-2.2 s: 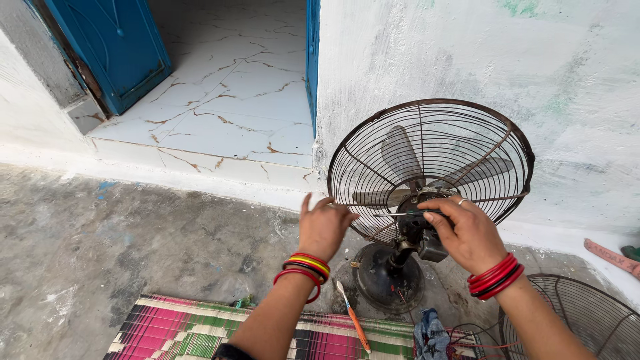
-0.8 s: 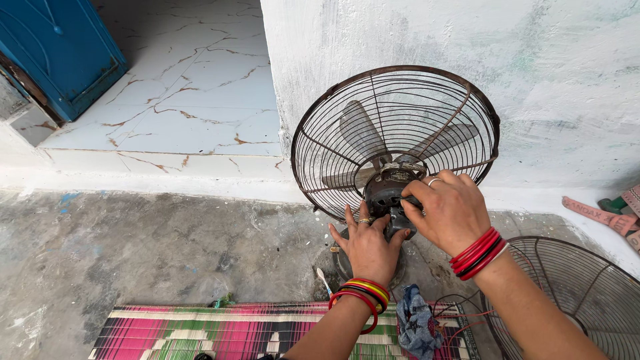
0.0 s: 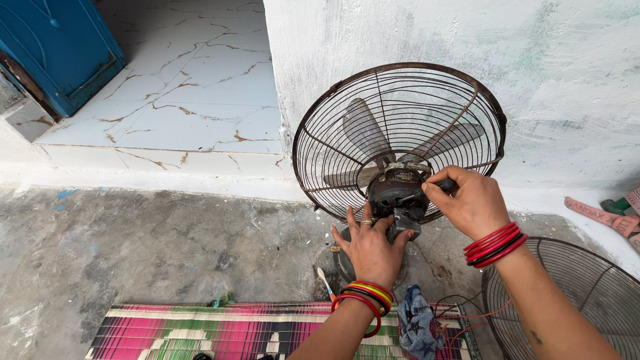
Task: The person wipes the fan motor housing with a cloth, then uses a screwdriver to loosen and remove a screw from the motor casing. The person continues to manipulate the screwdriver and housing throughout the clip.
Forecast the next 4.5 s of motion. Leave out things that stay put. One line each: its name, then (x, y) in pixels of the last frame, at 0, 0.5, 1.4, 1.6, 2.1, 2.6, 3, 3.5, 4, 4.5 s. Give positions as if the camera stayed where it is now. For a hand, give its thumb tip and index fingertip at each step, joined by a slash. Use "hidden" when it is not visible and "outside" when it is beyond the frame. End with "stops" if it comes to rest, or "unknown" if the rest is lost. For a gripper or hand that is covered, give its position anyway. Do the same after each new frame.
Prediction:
black-handled screwdriver: (438, 187) (441, 189) (428, 197) (428, 195) (427, 196) (426, 198) (426, 199) (419, 196) stops
left hand: (411, 234)/(392, 223) (409, 234)/(387, 219) (390, 221)/(372, 205) (389, 221)/(372, 205) (386, 215)/(376, 207) (386, 217)/(377, 206) (388, 221)/(376, 203) (406, 223)/(388, 216) (407, 227)/(391, 219) (408, 228)/(393, 219)
right hand: (425, 189)/(431, 187) (428, 188)/(432, 186) (432, 202)/(421, 193) (434, 196)/(428, 194) (437, 200)/(429, 194) (437, 202)/(429, 195) (438, 209)/(431, 197) (428, 196)/(421, 192) (431, 189)/(423, 191) (433, 187)/(425, 187)

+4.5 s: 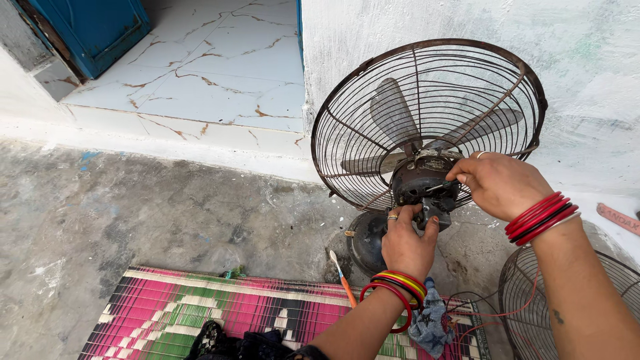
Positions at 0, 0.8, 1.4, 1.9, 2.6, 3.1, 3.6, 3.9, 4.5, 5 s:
black-handled screwdriver: (447, 184) (456, 185) (458, 185) (463, 184) (458, 186) (457, 183) (455, 183) (454, 186) (450, 188) (441, 181)
left hand: (435, 219)/(418, 209) (417, 203)/(412, 194) (416, 197)/(413, 193) (403, 194)/(400, 194) (407, 196)/(403, 197) (415, 199)/(410, 193) (415, 192)/(412, 190) (411, 191)/(408, 191) (401, 192)/(401, 191) (403, 191)/(401, 189)
right hand: (466, 179)/(457, 178) (472, 171)/(463, 183) (468, 171)/(459, 183) (482, 170)/(475, 173) (472, 180)/(470, 178) (472, 172)/(465, 178) (469, 171)/(463, 175) (471, 179)/(462, 178) (463, 181)/(462, 181) (458, 171)/(448, 168)

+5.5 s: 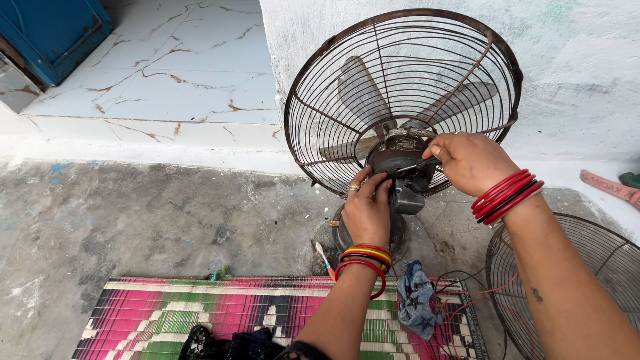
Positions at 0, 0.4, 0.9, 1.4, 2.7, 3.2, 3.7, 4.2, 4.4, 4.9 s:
black-handled screwdriver: (425, 163) (423, 165) (430, 166) (383, 182) (303, 238) (298, 236) (302, 242) (318, 233) (347, 229) (424, 227)
black table fan with wire guard: (398, 143) (398, 143) (397, 145) (405, 154) stops
left hand: (386, 183)/(382, 177) (383, 179)/(380, 178) (359, 182)/(364, 180) (285, 193)/(282, 185) (276, 247)/(265, 232) (278, 252)/(281, 237) (283, 224)/(287, 223) (292, 213)/(295, 209) (305, 212)/(301, 193) (372, 202)/(370, 192)
right hand: (437, 150)/(432, 156) (439, 157)/(430, 156) (452, 159)/(447, 156) (398, 174)/(393, 173) (310, 247)/(311, 235) (306, 243)/(304, 234) (310, 251)/(310, 239) (328, 243)/(332, 231) (351, 236)/(356, 225) (421, 231)/(430, 223)

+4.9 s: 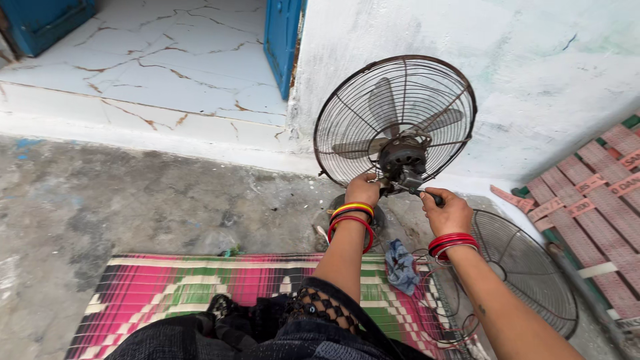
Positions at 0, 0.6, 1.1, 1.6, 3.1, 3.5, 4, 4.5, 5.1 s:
black-handled screwdriver: (424, 194) (437, 182) (430, 184) (430, 180) (436, 180) (432, 176) (429, 180) (438, 168) (439, 143)
left hand: (379, 183)/(374, 177) (404, 193)/(393, 183) (396, 194)/(392, 184) (391, 193)/(389, 184) (387, 187)/(381, 175) (388, 185)/(384, 171) (389, 185)/(386, 171) (392, 184)/(389, 170) (411, 183)/(395, 167)
right hand: (423, 195)/(427, 192) (435, 183)/(441, 178) (436, 189)/(442, 182) (432, 180)/(436, 176) (447, 187)/(451, 182) (440, 180)/(445, 176) (442, 187)/(446, 183) (444, 167)/(448, 166) (451, 130)/(453, 135)

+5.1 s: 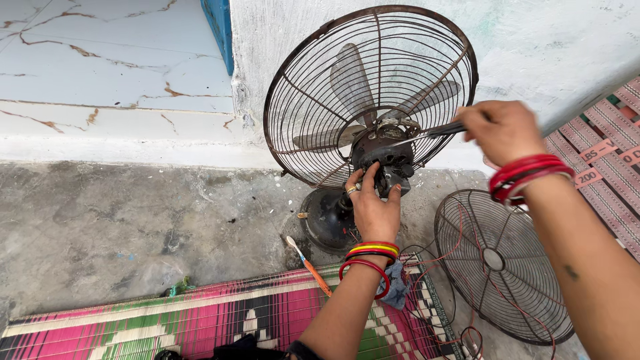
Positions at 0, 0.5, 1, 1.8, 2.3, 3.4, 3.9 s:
black-handled screwdriver: (434, 132) (410, 148) (436, 143) (439, 162) (423, 167) (434, 162) (444, 164)
right hand: (453, 114)/(453, 120) (408, 142)/(424, 144) (449, 118)/(454, 125) (461, 149)/(454, 158) (440, 160)/(433, 162) (458, 158)/(444, 156) (467, 167)/(466, 157)

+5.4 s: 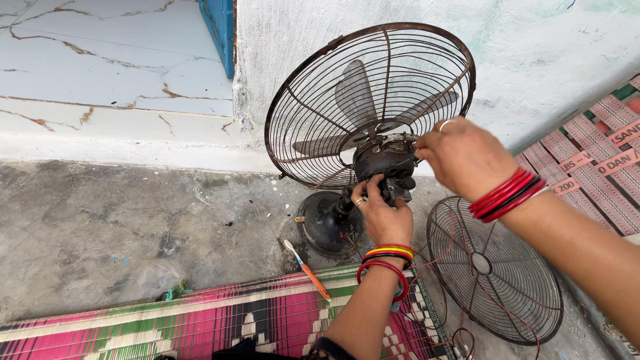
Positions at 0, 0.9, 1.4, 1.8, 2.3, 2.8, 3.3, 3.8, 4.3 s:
black-handled screwdriver: (418, 159) (417, 159) (432, 154) (420, 170) (417, 166) (411, 165) (416, 162) (422, 166) (435, 193)
left hand: (400, 200)/(381, 177) (400, 200)/(381, 178) (400, 202)/(381, 179) (399, 201)/(364, 179) (399, 201)/(365, 180) (399, 200)/(365, 182) (398, 200)/(362, 181) (398, 199)/(360, 183) (390, 214)/(358, 196)
right hand: (421, 155)/(425, 148) (423, 160)/(424, 154) (445, 144)/(447, 143) (433, 164)/(434, 161) (420, 160)/(424, 158) (415, 159)/(416, 156) (420, 156)/(421, 154) (442, 155)/(435, 160) (454, 198)/(455, 189)

